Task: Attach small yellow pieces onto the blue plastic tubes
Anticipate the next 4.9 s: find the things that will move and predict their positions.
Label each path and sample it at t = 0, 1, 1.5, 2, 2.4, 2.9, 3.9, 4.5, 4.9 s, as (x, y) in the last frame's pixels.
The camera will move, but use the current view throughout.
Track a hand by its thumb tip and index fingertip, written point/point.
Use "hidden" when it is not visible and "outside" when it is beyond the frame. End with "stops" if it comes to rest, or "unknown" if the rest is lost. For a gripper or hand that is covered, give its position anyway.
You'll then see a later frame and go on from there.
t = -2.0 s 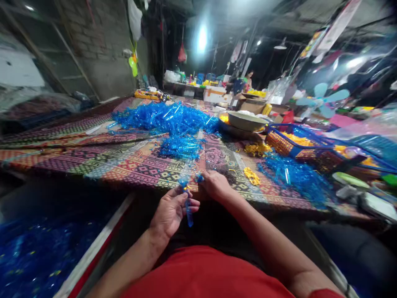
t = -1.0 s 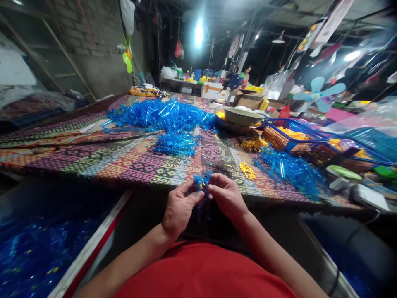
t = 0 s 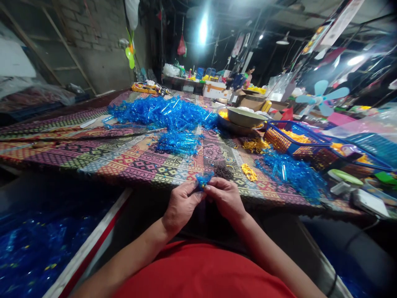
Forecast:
blue plastic tube with yellow piece: (202, 194) (202, 193) (194, 198) (200, 190) (192, 188) (185, 182) (205, 193) (205, 196) (200, 197)
blue plastic tube half: (204, 193) (204, 192) (196, 198) (201, 190) (194, 188) (186, 182) (207, 193) (206, 196) (202, 197)
left hand: (206, 192)/(212, 192) (206, 191)/(213, 185) (197, 187)/(199, 177) (197, 193)/(203, 184) (200, 188)/(201, 179) (195, 181)/(192, 178) (204, 207)/(207, 207) (203, 203)/(204, 194) (201, 193)/(207, 196)
right hand: (205, 189)/(209, 192) (205, 188)/(208, 192) (197, 188)/(196, 189) (202, 183)/(204, 187) (191, 196)/(195, 195) (190, 198)/(195, 211) (207, 201)/(202, 177) (210, 200)/(204, 190) (213, 201)/(209, 181)

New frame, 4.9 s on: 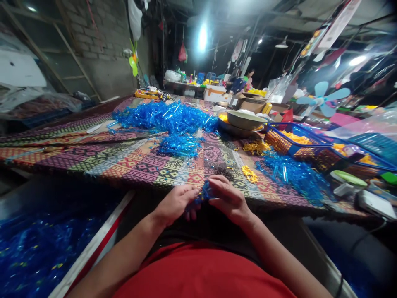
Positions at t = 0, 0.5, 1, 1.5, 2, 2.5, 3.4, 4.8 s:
blue plastic tube with yellow piece: (200, 198) (204, 197) (202, 201) (202, 202) (191, 193) (208, 205) hidden hidden
blue plastic tube half: (202, 198) (206, 197) (203, 201) (203, 203) (193, 194) (209, 205) hidden hidden
left hand: (200, 194)/(207, 197) (203, 203)/(202, 198) (201, 206)/(198, 205) (199, 205)/(196, 207) (198, 195)/(198, 189) (209, 212)/(213, 206) unknown
right hand: (212, 201)/(208, 182) (211, 201)/(203, 188) (206, 204)/(200, 195) (207, 199)/(202, 196) (211, 197)/(205, 190) (209, 207)/(205, 200) (227, 181)/(225, 181) (196, 174)/(195, 171)

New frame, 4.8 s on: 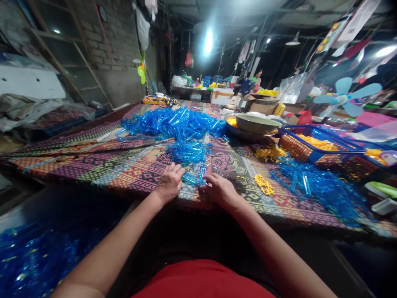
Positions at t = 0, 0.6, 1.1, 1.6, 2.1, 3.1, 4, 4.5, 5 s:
blue plastic tube half: (186, 176) (185, 174) (196, 202) (207, 223) (209, 228) (212, 233) (211, 232) (211, 232) (215, 228)
small yellow plastic piece: hidden hidden hidden hidden hidden (262, 189) hidden hidden (222, 211)
left hand: (179, 178)/(187, 170) (186, 176)/(188, 172) (200, 186)/(199, 189) (215, 206)/(215, 210) (219, 211)/(218, 213) (222, 215)/(221, 217) (220, 216)/(221, 216) (221, 217)/(220, 217) (224, 221)/(225, 213)
right hand: (204, 184)/(203, 181) (212, 186)/(209, 187) (254, 192)/(251, 191) (272, 191)/(269, 194) (247, 191)/(246, 195) (267, 192)/(264, 195) (255, 196)/(258, 203) (251, 198)/(252, 202) (227, 211)/(225, 213)

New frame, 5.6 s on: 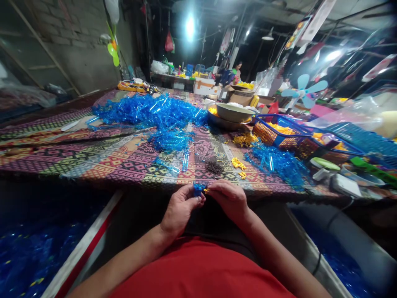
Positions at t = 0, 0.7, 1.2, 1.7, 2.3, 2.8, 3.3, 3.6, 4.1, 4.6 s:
blue plastic tube half: (197, 203) (193, 208) (189, 208) (189, 209) (189, 211) (186, 210) (186, 209) (188, 208) stops
small yellow plastic piece: (205, 191) (195, 191) (193, 190) (195, 191) (195, 192) (190, 190) stops
left hand: (203, 197)/(204, 192) (201, 194)/(203, 196) (196, 190)/(195, 198) (197, 191)/(197, 200) (197, 193)/(197, 201) (192, 191)/(192, 198) stops
right hand: (211, 191)/(208, 192) (204, 194)/(197, 193) (209, 184)/(204, 183) (228, 174)/(226, 179) (228, 172)/(227, 174) (205, 175)/(204, 180) (200, 189)/(199, 187) (197, 190)/(198, 191) stops

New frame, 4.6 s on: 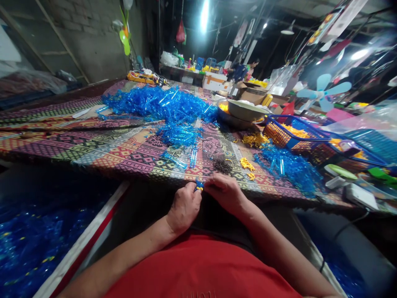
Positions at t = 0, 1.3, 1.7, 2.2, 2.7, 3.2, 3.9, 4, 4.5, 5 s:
blue plastic tube half: (197, 202) (201, 202) (202, 202) (199, 201) (199, 201) (195, 195) (183, 188) (181, 186) (162, 185) (155, 188)
small yellow plastic piece: (200, 190) (204, 194) (205, 192) (202, 190) (202, 192) (197, 183) (177, 176) (175, 174) (160, 169) (153, 172)
left hand: (200, 190)/(201, 196) (207, 197)/(206, 199) (205, 196)/(208, 198) (202, 195)/(205, 198) (201, 194)/(204, 200) (198, 187)/(201, 191) (186, 178)/(191, 184) (183, 176)/(188, 182) (161, 170)/(163, 174) (154, 174)/(157, 177)
right hand: (205, 187)/(205, 190) (211, 192)/(206, 192) (212, 189)/(207, 190) (209, 189)/(205, 188) (208, 188)/(206, 188) (204, 186)/(199, 187) (184, 182)/(184, 183) (180, 181)/(181, 182) (178, 165)/(177, 164) (179, 163)/(176, 161)

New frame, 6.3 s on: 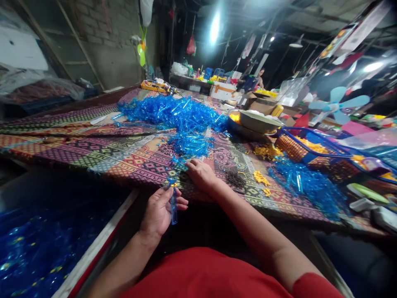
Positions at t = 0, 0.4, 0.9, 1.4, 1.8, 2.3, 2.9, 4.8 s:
blue plastic tube half: (174, 204) (186, 207) (199, 214) (201, 217) (197, 214) (191, 210) (203, 207) (211, 197)
small yellow plastic piece: (173, 185) (186, 187) (200, 195) (203, 196) (198, 193) (190, 191) (205, 193) hidden
blue plastic tube half: hidden hidden (273, 174) (274, 176) (215, 182) (209, 180) (213, 204) (213, 196)
left hand: (176, 189)/(177, 191) (189, 191)/(190, 193) (204, 199)/(203, 201) (205, 200)/(205, 202) (200, 198)/(200, 200) (195, 196)/(194, 194) (209, 199)/(209, 189) (209, 198)/(212, 186)
right hand: (187, 171)/(185, 168) (266, 172)/(264, 169) (279, 187)/(276, 183) (279, 183)/(277, 176) (226, 188)/(221, 182) (211, 186)/(210, 183) (214, 194)/(210, 190) unknown

